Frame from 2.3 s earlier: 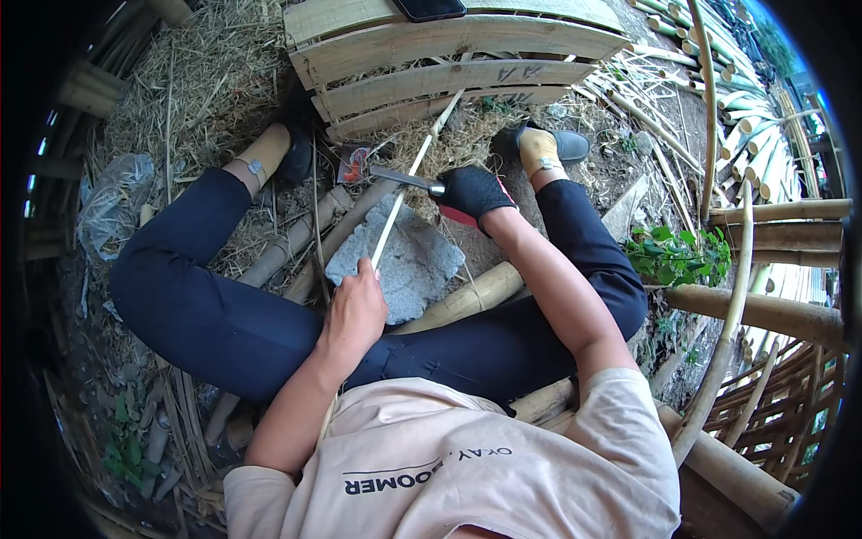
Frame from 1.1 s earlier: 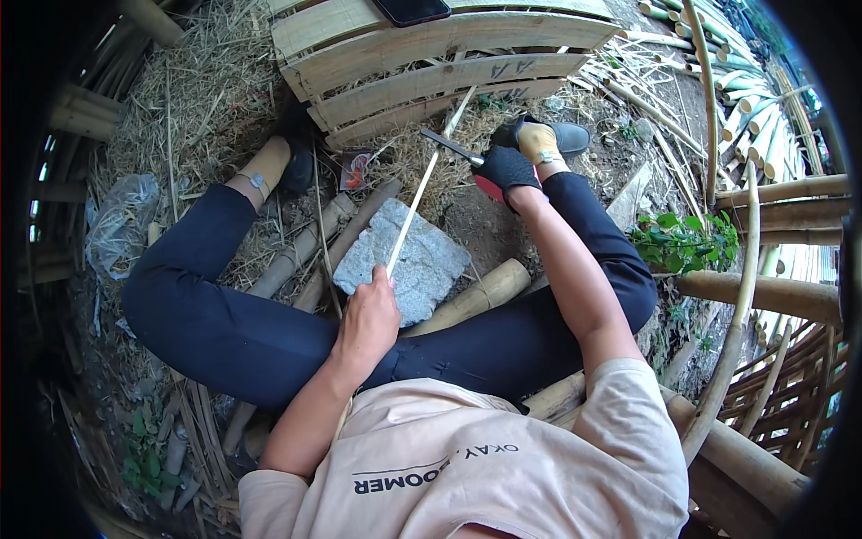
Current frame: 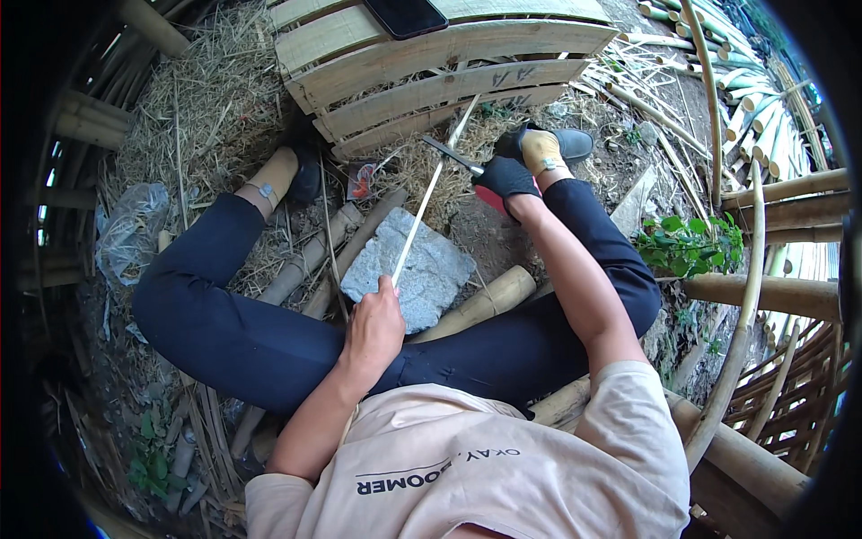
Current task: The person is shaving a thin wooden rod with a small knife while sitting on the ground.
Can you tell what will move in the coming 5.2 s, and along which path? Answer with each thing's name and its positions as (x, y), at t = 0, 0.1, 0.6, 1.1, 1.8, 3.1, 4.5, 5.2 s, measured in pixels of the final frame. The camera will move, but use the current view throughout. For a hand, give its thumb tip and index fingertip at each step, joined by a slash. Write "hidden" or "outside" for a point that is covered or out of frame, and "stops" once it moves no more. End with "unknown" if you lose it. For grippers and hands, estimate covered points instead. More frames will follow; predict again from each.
small knife: (467, 164) (471, 165) (442, 185) (436, 194) (459, 187) (427, 235) (431, 222) (438, 219)
left hand: (397, 292)/(389, 294) (396, 292)/(388, 294) (395, 283)/(389, 287) (397, 285)/(392, 287) (399, 279)/(392, 281) (409, 263)/(401, 276) (410, 270)/(406, 292) (399, 273)/(392, 291)
right hand: (470, 187)/(480, 186) (479, 181)/(489, 181) (459, 193)/(469, 191) (448, 203)/(456, 198) (485, 195)/(482, 179) (435, 259)/(446, 240) (444, 240)/(455, 228) (447, 237)/(461, 224)

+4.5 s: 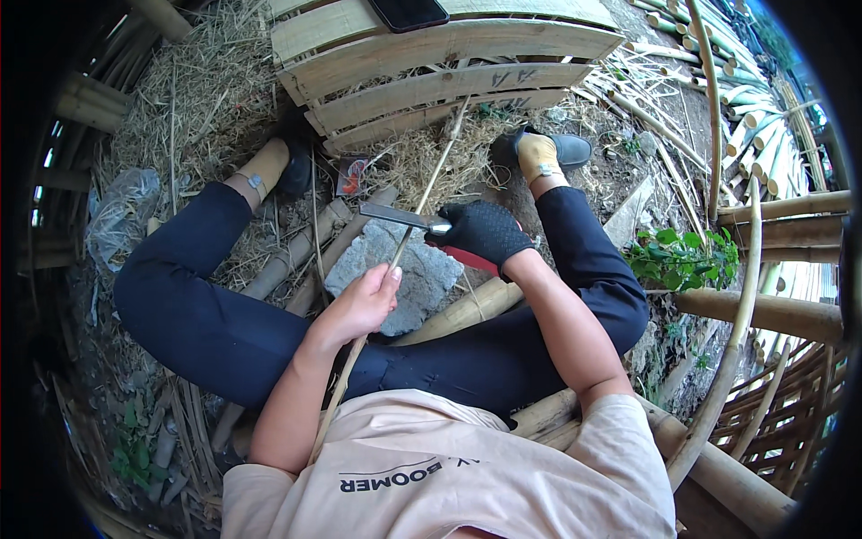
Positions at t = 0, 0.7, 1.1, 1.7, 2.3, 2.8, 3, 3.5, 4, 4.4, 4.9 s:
small knife: (423, 222) (430, 219) (427, 226) (424, 227) (422, 229) (420, 231) (421, 230) (423, 231) (457, 198) (429, 229) (433, 217)
right hand: (435, 241)/(446, 229) (438, 239)/(453, 225) (437, 244)/(449, 230) (437, 244)/(450, 234) (435, 247)/(447, 233) (427, 249)/(440, 243) (427, 248)/(439, 244) (438, 241)/(442, 236) (463, 214)/(473, 211) (437, 241)/(446, 237) (446, 223)/(450, 220)

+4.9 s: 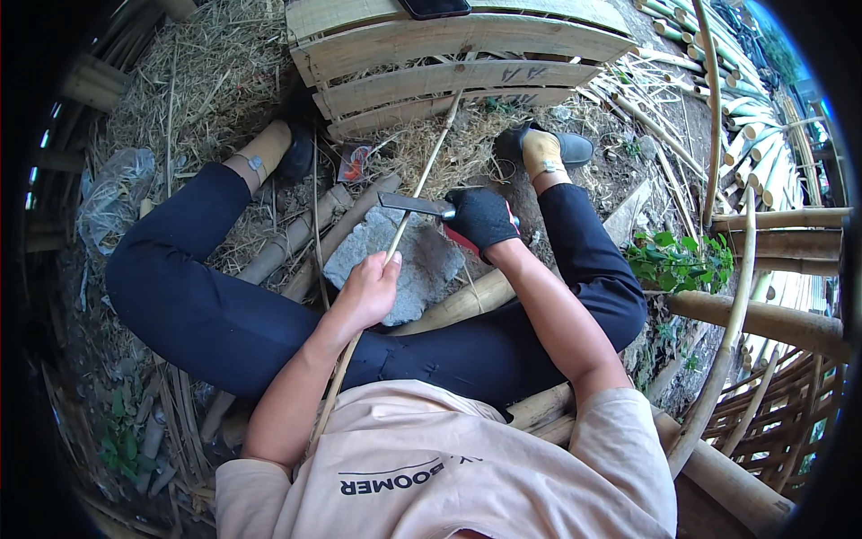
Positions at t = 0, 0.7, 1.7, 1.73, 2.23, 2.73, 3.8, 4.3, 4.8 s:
small knife: (436, 208) (465, 176) (469, 166) (468, 167) (466, 168) (489, 154) (468, 164) stops
left hand: (398, 255)/(391, 275) (399, 265)/(389, 285) (391, 282)/(387, 305) (390, 283)/(386, 305) (393, 283)/(389, 306) (391, 276)/(393, 303) (394, 277)/(398, 301) (389, 279)/(393, 306) (385, 280)/(392, 311)
right hand: (449, 215)/(453, 212) (465, 200)/(474, 199) (479, 190)/(490, 186) (481, 189)/(492, 186) (477, 190)/(487, 186) (489, 175)/(503, 175) (467, 183)/(481, 183) (475, 177)/(485, 179) (482, 174)/(484, 174)

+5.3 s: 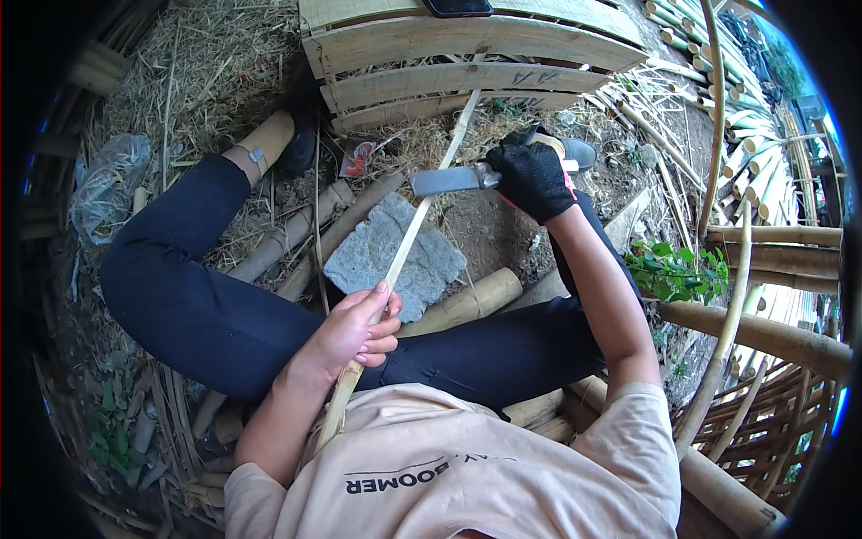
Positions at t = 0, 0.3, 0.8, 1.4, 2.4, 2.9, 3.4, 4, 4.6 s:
small knife: (477, 177) (499, 155) (450, 200) (428, 231) (426, 239) (454, 219) (425, 251) (452, 218) (463, 191)
left hand: (386, 282)/(393, 314) (379, 284)/(387, 317) (386, 283)/(375, 297) (391, 281)/(375, 284) (391, 287)/(379, 292) (394, 287)/(381, 289) (394, 288)/(380, 289) (398, 287)/(383, 289) (398, 293)/(384, 297)
right hand: (497, 173)/(499, 169) (506, 165)/(512, 162) (472, 212)/(482, 202) (438, 249)/(450, 242) (442, 253)/(448, 248) (460, 234)/(468, 229) (445, 262)/(449, 255) (460, 229)/(468, 227) (466, 211)/(474, 211)

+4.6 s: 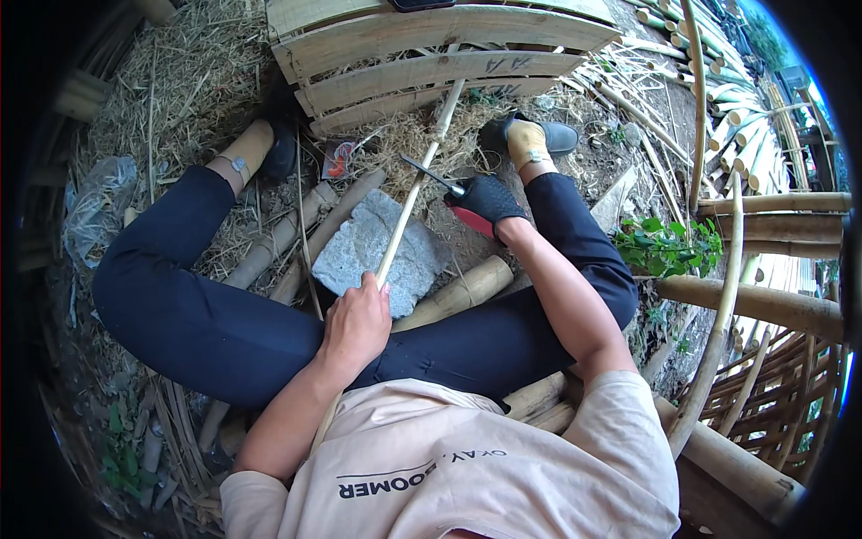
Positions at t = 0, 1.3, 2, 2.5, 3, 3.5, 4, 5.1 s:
small knife: (446, 182) (433, 196) (428, 200) (445, 204) (439, 195) (424, 225) (446, 173) (437, 187)
left hand: (387, 288)/(373, 292) (381, 298)/(369, 303) (381, 299)/(369, 306) (383, 296)/(372, 306) (382, 290)/(371, 301) (380, 294)/(369, 305) (383, 296)/(372, 305) (382, 285)/(383, 309)
right hand: (450, 202)/(459, 201) (446, 208)/(451, 205) (443, 208)/(451, 206) (448, 211)/(455, 206) (454, 203)/(459, 199) (440, 222)/(439, 214) (459, 189)/(465, 186) (450, 196)/(454, 189)

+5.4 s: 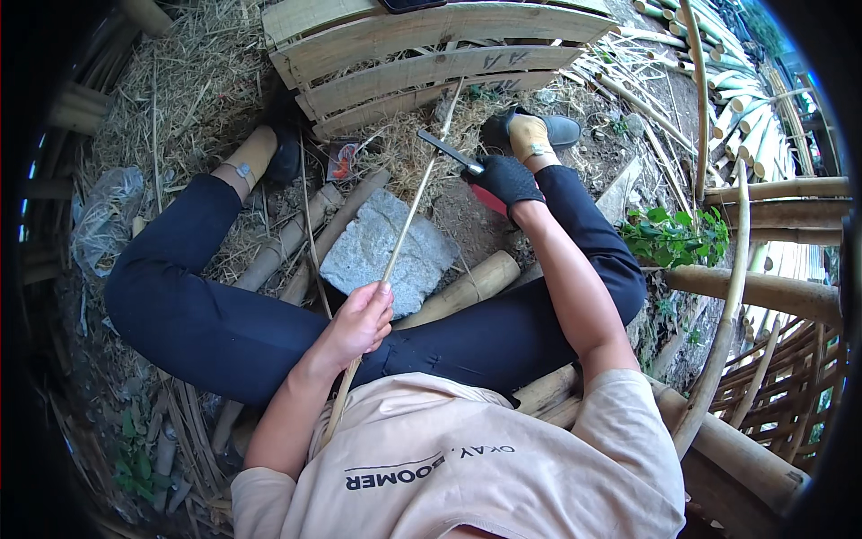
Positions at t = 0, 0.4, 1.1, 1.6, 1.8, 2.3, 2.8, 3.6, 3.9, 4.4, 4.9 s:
small knife: (463, 159) (455, 167) (463, 168) (464, 165) (454, 179) (469, 168) (465, 167) (437, 204) (457, 178) (435, 200) (442, 194)
left hand: (387, 284)/(389, 308) (384, 282)/(388, 307) (391, 284)/(394, 309) (388, 298)/(380, 314) (388, 298)/(382, 316) (386, 296)/(381, 316) (387, 293)/(380, 311) (383, 296)/(372, 299) stops
right hand: (461, 177)/(472, 174) (453, 188)/(463, 182) (470, 183)/(476, 175) (466, 184)/(475, 182) (459, 193)/(467, 191) (466, 183)/(475, 182) (467, 182)/(474, 182) (443, 218)/(456, 213) (463, 190)/(473, 189) (442, 212)/(453, 208) (457, 202)/(462, 200)

